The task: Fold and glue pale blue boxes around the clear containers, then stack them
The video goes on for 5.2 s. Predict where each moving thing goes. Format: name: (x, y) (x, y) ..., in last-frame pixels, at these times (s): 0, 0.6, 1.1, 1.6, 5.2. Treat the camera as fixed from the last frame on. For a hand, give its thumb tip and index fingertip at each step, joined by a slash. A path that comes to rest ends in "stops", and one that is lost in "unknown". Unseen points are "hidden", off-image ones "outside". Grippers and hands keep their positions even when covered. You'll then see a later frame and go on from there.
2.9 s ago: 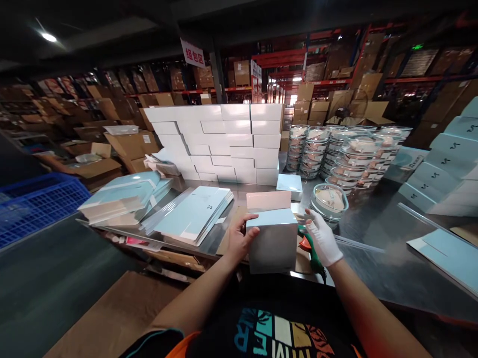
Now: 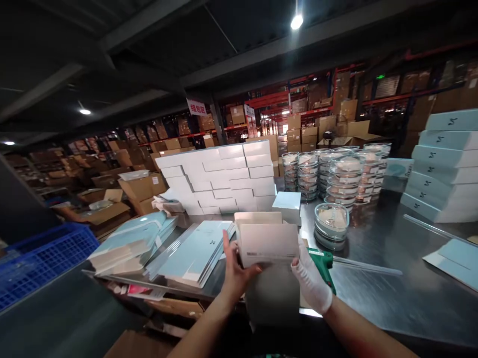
pale blue cardboard box: (270, 271) (267, 275) (265, 275) (255, 278) (343, 222)
green hot glue gun: (323, 265) (323, 265) (323, 265) (315, 258) (309, 265)
left hand: (259, 263)/(231, 230) (259, 287)/(250, 268) (259, 297)/(249, 274) (231, 262)/(229, 252) (316, 240)/(323, 235)
right hand: (294, 260)/(280, 231) (284, 262)/(279, 241) (295, 260)/(295, 230) (320, 274)/(318, 267) (346, 227)/(350, 233)

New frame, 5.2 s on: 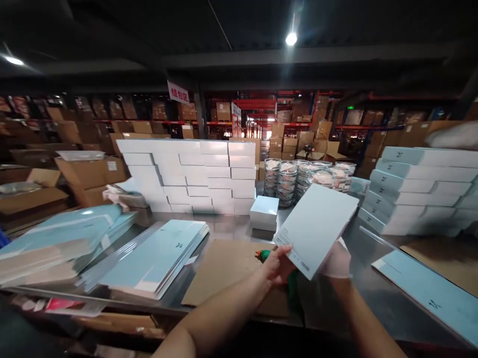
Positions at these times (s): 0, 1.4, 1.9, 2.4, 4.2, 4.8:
pale blue cardboard box: (315, 229) (252, 262) (244, 273) (237, 272) (241, 273) (237, 279)
green hot glue gun: (288, 273) (288, 273) (288, 273) (281, 263) (278, 297) (278, 297)
left hand: (291, 246)/(297, 241) (242, 303)/(230, 274) (231, 277)/(231, 253) (223, 277)/(223, 258) (223, 268)/(228, 253) (227, 285)/(230, 270)
right hand: (317, 233)/(320, 240) (284, 247)/(287, 233) (262, 252)/(266, 241) (284, 279)/(286, 266) unknown

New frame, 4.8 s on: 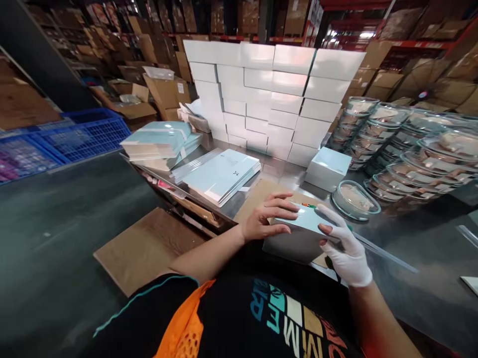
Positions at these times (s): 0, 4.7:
pale blue cardboard box: (300, 231) (351, 155)
left hand: (291, 233)/(295, 220) (300, 250)/(295, 232)
right hand: (320, 237)/(320, 228) (368, 256)/(343, 227)

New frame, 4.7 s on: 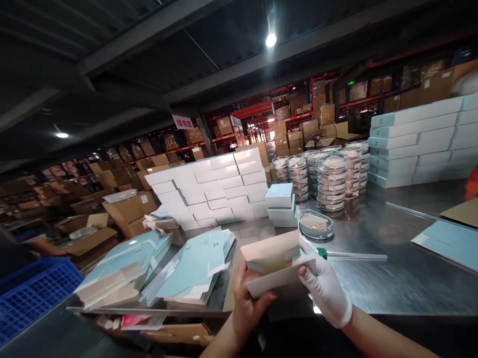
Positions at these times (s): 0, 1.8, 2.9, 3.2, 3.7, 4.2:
pale blue cardboard box: (276, 273) (262, 274) (277, 286) (274, 279) (200, 212) (276, 248)
green hot glue gun: (321, 254) (310, 230) (310, 254) stops
clear lidded container: (316, 225) (316, 225) (316, 225) (316, 225) (318, 227) (345, 219)
left hand: (271, 292)/(266, 278) (254, 262)/(248, 248) (259, 284)/(259, 273) (270, 293)/(270, 249) (212, 262)/(198, 250) (261, 283)/(247, 260)
right hand: (292, 263)/(281, 252) (297, 242)/(299, 247) (301, 284)/(293, 267) (272, 291)/(262, 263) (327, 234)/(322, 227) (359, 212)/(354, 208)

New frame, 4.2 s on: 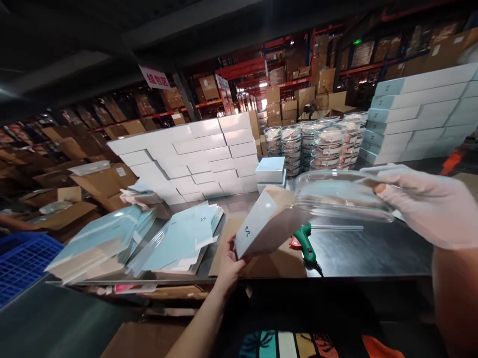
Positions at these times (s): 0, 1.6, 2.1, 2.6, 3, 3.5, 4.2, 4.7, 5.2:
pale blue cardboard box: (267, 223) (254, 238) (262, 239) (263, 240) (263, 243) (269, 244) (267, 252) (282, 163) (271, 158)
green hot glue gun: (305, 242) (301, 223) (302, 227) (302, 231) (303, 235) (301, 229) stops
left hand: (252, 255)/(238, 234) (240, 240)/(233, 229) (257, 241)/(245, 229) (260, 244)/(247, 231) (248, 237)/(243, 227) (256, 242)/(249, 230) (258, 257)/(257, 241) (256, 283)/(256, 259) (257, 275)/(259, 262)
right hand: (366, 188)/(359, 183) (304, 238)/(305, 225) unknown

